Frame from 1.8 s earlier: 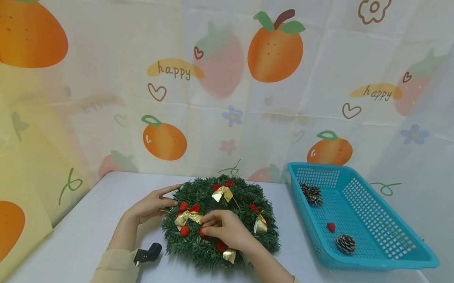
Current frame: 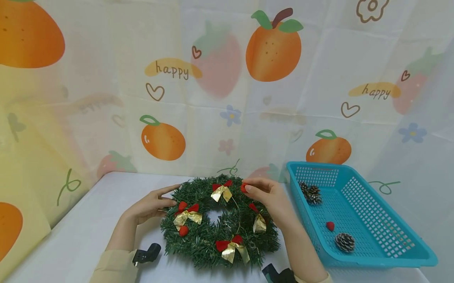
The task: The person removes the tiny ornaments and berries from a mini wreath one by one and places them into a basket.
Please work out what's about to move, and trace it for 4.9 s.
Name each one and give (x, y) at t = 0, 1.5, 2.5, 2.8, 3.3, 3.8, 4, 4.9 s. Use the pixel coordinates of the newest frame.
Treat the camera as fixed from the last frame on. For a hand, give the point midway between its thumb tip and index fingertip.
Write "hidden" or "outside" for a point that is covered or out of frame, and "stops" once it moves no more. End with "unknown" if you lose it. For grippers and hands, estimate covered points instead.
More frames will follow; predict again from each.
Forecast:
small red berry: (244, 189) (289, 174) (312, 176) (320, 180) (326, 186) (330, 191) (319, 223) (319, 223)
right hand: (240, 184) (283, 169) (308, 170) (313, 174) (322, 182) (327, 186) (327, 186) (324, 183)

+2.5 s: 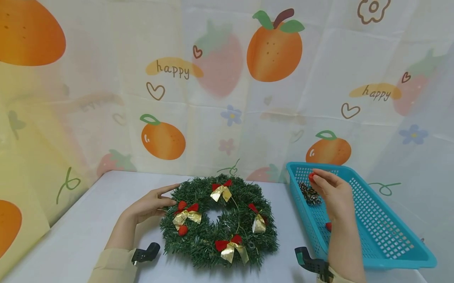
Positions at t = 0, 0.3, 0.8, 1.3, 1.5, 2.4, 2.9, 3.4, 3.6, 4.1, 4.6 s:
small red berry: (312, 177) (319, 180) (326, 187) (330, 192) (318, 224) stops
right hand: (307, 171) (313, 174) (322, 183) (326, 187) (327, 187) (323, 184) (315, 181) (305, 180) (301, 179) (286, 179) (258, 183)

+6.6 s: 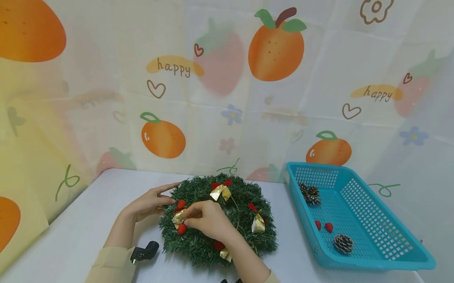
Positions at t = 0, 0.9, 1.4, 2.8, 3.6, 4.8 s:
small red berry: (182, 229) (182, 229) (182, 229) (186, 220) (199, 206) (228, 185)
right hand: (179, 220) (175, 228) (174, 229) (180, 217) (192, 203) (224, 181)

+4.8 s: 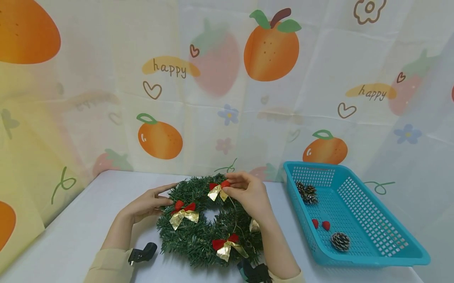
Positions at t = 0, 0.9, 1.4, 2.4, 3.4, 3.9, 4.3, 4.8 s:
small red berry: (226, 186) (254, 176) (273, 173) (305, 181) (343, 208) stops
right hand: (221, 181) (251, 172) (270, 169) (301, 177) (319, 188) (319, 188) (317, 187) (312, 184)

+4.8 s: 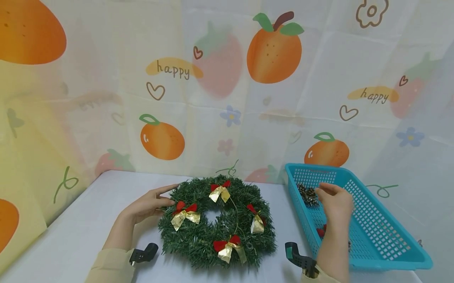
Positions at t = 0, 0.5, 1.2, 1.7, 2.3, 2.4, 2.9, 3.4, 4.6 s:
right hand: (313, 186) (289, 176) (251, 167) (222, 163) (191, 171) (189, 172) (181, 182) (177, 193) (177, 205)

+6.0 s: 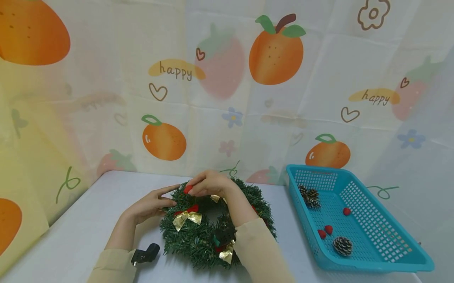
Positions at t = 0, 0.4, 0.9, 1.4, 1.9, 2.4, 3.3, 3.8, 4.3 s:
small red berry: (188, 189) (196, 185) (211, 180) (225, 178) (243, 174) (266, 172) (312, 173) (322, 180) (316, 220)
right hand: (184, 189) (192, 184) (207, 178) (223, 176) (240, 173) (262, 170) (306, 173) (315, 178) (316, 180)

